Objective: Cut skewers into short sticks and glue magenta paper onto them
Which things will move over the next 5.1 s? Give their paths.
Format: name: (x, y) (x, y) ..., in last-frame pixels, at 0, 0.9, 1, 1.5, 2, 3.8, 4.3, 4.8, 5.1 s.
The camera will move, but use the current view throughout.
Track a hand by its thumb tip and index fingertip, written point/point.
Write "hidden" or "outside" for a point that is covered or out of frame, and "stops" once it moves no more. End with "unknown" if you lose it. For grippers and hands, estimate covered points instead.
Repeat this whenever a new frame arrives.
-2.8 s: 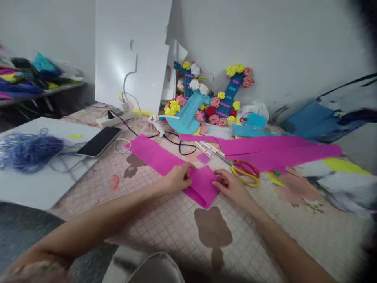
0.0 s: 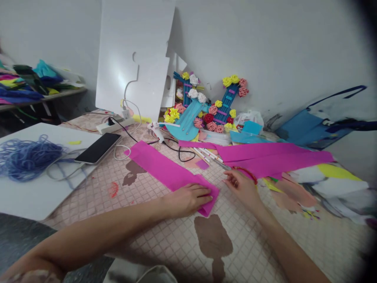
magenta paper strip: (173, 174) (171, 173) (171, 173) (172, 173) (172, 173) (168, 174) (168, 171) (143, 153) (143, 153)
red and yellow scissors: (242, 171) (247, 169) (248, 169) (251, 167) (254, 169) stops
turquoise paper guitar with flowers: (188, 119) (188, 119) (188, 119) (188, 119) (188, 119) (195, 127) (195, 154) (194, 200) (177, 204)
left hand: (205, 209)/(214, 202) (203, 207)/(214, 199) (203, 207)/(214, 199) (204, 207)/(214, 198) (203, 208)/(212, 199) (200, 203)/(209, 194) (198, 203)/(208, 185) (182, 160)/(185, 163) (177, 167)/(175, 168)
right hand: (226, 180)/(224, 175) (253, 174)/(254, 173) (254, 174)/(256, 174) (256, 171)/(261, 171) (227, 166)/(226, 167) (209, 133)/(210, 134) unknown

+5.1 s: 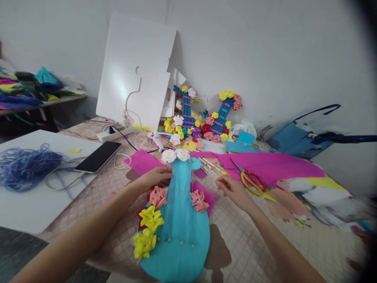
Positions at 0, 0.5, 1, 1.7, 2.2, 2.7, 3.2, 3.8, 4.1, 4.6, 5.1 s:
single thin wooden stick: hidden hidden hidden hidden (199, 180) (189, 177) (185, 176) (185, 177) (185, 177) (185, 175) (186, 174)
left hand: (178, 177)/(175, 178) (172, 173)/(167, 176) (172, 176)/(167, 179) (172, 176)/(168, 178) (171, 176)/(168, 177) (167, 177)/(167, 175) (161, 175)/(165, 174) (160, 175)/(162, 175) (160, 175)/(161, 175) (162, 172)/(160, 172) (163, 171)/(161, 171)
right hand: (216, 184)/(215, 187) (211, 172)/(209, 172) (236, 185)/(232, 185) (230, 187)/(227, 187) (221, 186)/(216, 185) (210, 183)/(205, 183) (205, 181)/(203, 179) (205, 181)/(204, 181) (204, 180)/(204, 181) (204, 178)/(205, 178) (205, 177)/(205, 178)

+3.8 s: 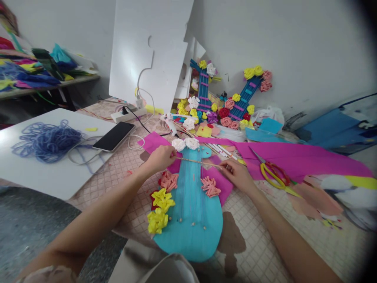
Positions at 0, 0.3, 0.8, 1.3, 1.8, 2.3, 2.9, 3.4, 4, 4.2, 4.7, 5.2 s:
bundle of wooden skewers: hidden hidden (122, 148) (122, 148) (122, 148) (124, 151) (125, 151) (128, 148) (128, 147) (123, 148) (95, 173) (82, 172)
left hand: (173, 158)/(175, 159) (173, 158)/(174, 158) (175, 155)/(173, 156) (176, 154)/(173, 154) (174, 156)/(173, 155) (140, 162)/(128, 144) (138, 162)/(131, 150) (133, 157)/(126, 151) (126, 154)/(126, 148) (124, 157)/(123, 151) (115, 173)/(119, 170) (108, 164)/(112, 165)

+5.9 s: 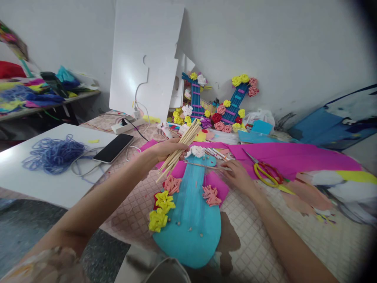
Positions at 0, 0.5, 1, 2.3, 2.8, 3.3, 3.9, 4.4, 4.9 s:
magenta paper strip: (177, 169) (177, 169) (177, 169) (177, 169) (177, 169) (177, 169) (177, 169) (183, 168) (189, 169)
turquoise paper guitar with flowers: (190, 204) (190, 204) (190, 204) (194, 201) (199, 180) (206, 152) (208, 142) stops
bundle of wooden skewers: (178, 152) (228, 140) (266, 135) (228, 162) (245, 162) (258, 165) (260, 168) (251, 170) (241, 183)
left hand: (191, 150)/(192, 145) (224, 152)/(229, 145) (222, 153)/(222, 140) (198, 170)/(194, 170) (203, 155)/(198, 155) (205, 130)/(203, 132) (204, 124)/(203, 122) (210, 186)/(203, 174) (217, 202)/(217, 190)
right hand: (222, 170)/(220, 168) (219, 134)/(217, 137) (252, 124)/(254, 133) (222, 166)/(220, 161) (240, 165)/(237, 161) (256, 168)/(254, 163) (258, 171)/(255, 167) (248, 173)/(247, 171) (239, 184)/(234, 183)

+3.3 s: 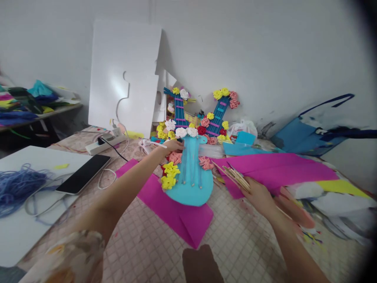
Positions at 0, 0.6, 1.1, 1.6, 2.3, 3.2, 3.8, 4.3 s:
magenta paper strip: (165, 203) (165, 203) (161, 195) (165, 197) (164, 195) (175, 207) (174, 205) (174, 212)
turquoise paper guitar with flowers: (190, 169) (192, 157) stops
bundle of wooden skewers: (243, 182) (244, 186) (234, 190) (224, 208) (230, 196) (238, 194) (245, 211) (244, 212)
left hand: (188, 147)/(187, 148) (187, 140)/(186, 137) (192, 214)/(185, 199) (196, 238)/(198, 220) (184, 249)/(197, 224) (200, 257)/(201, 256) (195, 248)/(192, 247) (181, 255)/(185, 253)
right hand: (241, 185)/(239, 179) (242, 189)/(240, 184) (232, 193)/(231, 190) (224, 208)/(218, 206) (225, 197)/(222, 188) (236, 192)/(233, 184) (231, 200)/(228, 187) (220, 206)/(219, 209)

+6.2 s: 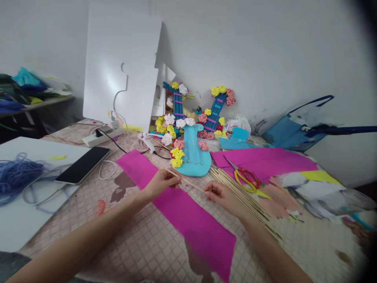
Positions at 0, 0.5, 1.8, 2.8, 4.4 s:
single thin wooden stick: (187, 182) (199, 142) (194, 176) (199, 200) (203, 199)
left hand: (183, 179)/(180, 180) (184, 158)/(183, 158) (173, 167)/(175, 169) (194, 203)/(199, 205) (197, 204)/(201, 202)
right hand: (205, 192)/(205, 192) (212, 147)/(213, 150) (214, 173)/(213, 177) (278, 181)/(274, 180) unknown

